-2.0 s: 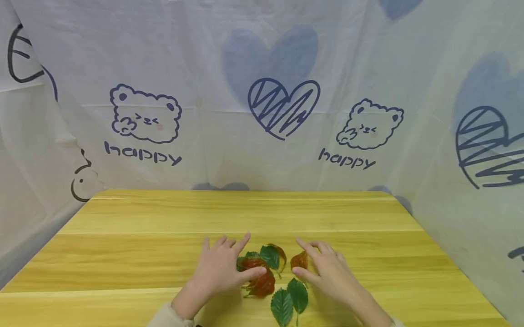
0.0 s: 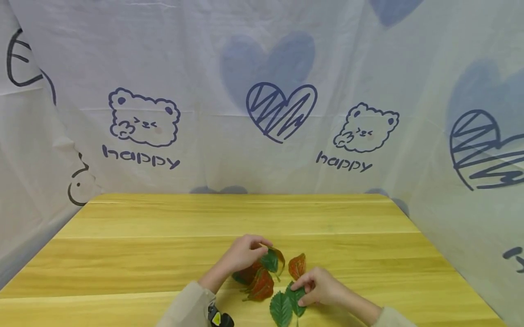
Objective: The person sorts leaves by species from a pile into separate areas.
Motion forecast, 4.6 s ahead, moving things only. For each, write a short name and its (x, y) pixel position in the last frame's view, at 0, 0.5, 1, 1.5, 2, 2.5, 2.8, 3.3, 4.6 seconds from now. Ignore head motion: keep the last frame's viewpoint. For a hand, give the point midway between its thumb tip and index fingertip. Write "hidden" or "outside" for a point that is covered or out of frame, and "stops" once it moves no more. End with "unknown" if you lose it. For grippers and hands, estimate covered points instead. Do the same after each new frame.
red-orange leaf: (279, 256) (279, 256) (279, 253) (270, 233) (259, 231) (230, 227) (213, 226) (196, 232) (194, 248)
left hand: (269, 243) (278, 245) (279, 242) (271, 230) (253, 225) (228, 223) (211, 221) (195, 226) (193, 235)

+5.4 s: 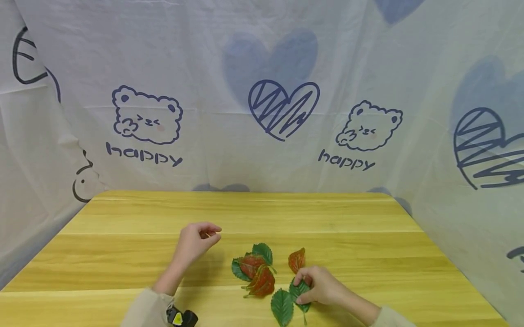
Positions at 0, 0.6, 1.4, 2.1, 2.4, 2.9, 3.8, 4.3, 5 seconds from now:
green leaf: (300, 294) (301, 294) (301, 294) (301, 294) (301, 294) (301, 294) (307, 286) (313, 266) (319, 241)
left hand: (222, 230) (241, 242) (262, 268) (261, 274) (259, 273) stops
right hand: (291, 288) (292, 288) (292, 287) (292, 288) (292, 288) (292, 287) (300, 277) (306, 258) (314, 235)

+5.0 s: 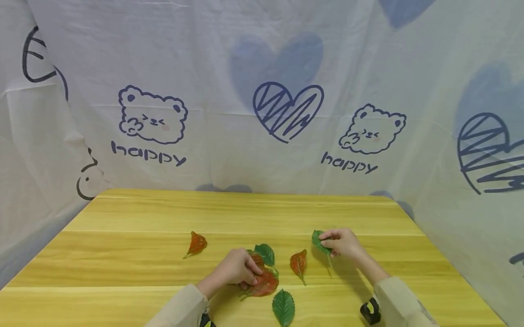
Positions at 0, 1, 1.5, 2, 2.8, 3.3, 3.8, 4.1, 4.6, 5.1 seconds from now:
left hand: (258, 275) (258, 275) (258, 274) (258, 274) (258, 274) (258, 274) (258, 274) (259, 275) (263, 272) (261, 250)
right hand: (316, 237) (313, 239) (312, 240) (315, 244) (303, 270) (290, 285) (283, 295) (281, 298) stops

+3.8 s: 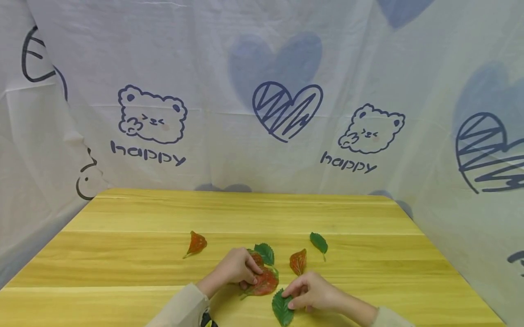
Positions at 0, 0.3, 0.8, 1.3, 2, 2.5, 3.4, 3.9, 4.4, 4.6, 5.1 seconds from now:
left hand: (258, 274) (259, 274) (263, 271) (260, 250) (272, 240) (288, 247) (298, 246) (299, 249) (300, 256) (296, 258) (294, 258)

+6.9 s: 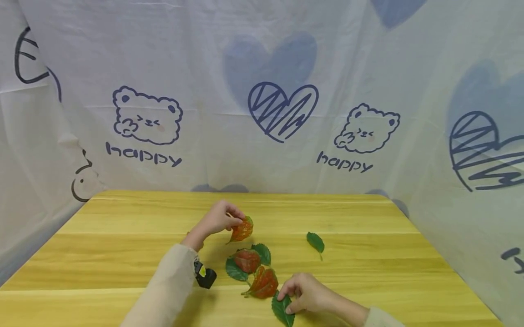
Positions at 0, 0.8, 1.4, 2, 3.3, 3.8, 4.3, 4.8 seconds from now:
orange veined leaf: (242, 230) (209, 239) (207, 243) stops
left hand: (243, 217) (211, 228) (209, 230) (217, 226) (257, 251) (265, 268) (264, 276) (261, 281)

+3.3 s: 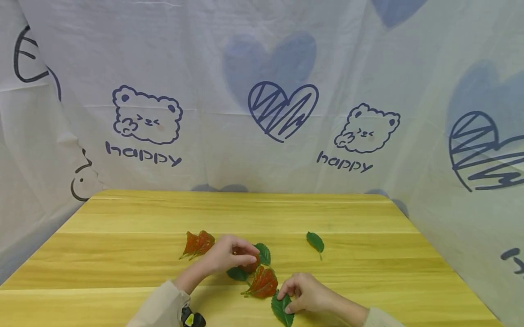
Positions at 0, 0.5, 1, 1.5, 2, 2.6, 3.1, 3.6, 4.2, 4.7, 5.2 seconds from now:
dark green leaf: (263, 253) (263, 253) (263, 253) (263, 253) (263, 253) (263, 253) (263, 253) (261, 253) (272, 251) (288, 247) (308, 243)
left hand: (256, 251) (264, 268) (264, 276) (261, 281) stops
right hand: (279, 299) (279, 299) (279, 299) (279, 299) (277, 284) (273, 250) (265, 246) (264, 249) (273, 245) (290, 241) (308, 238)

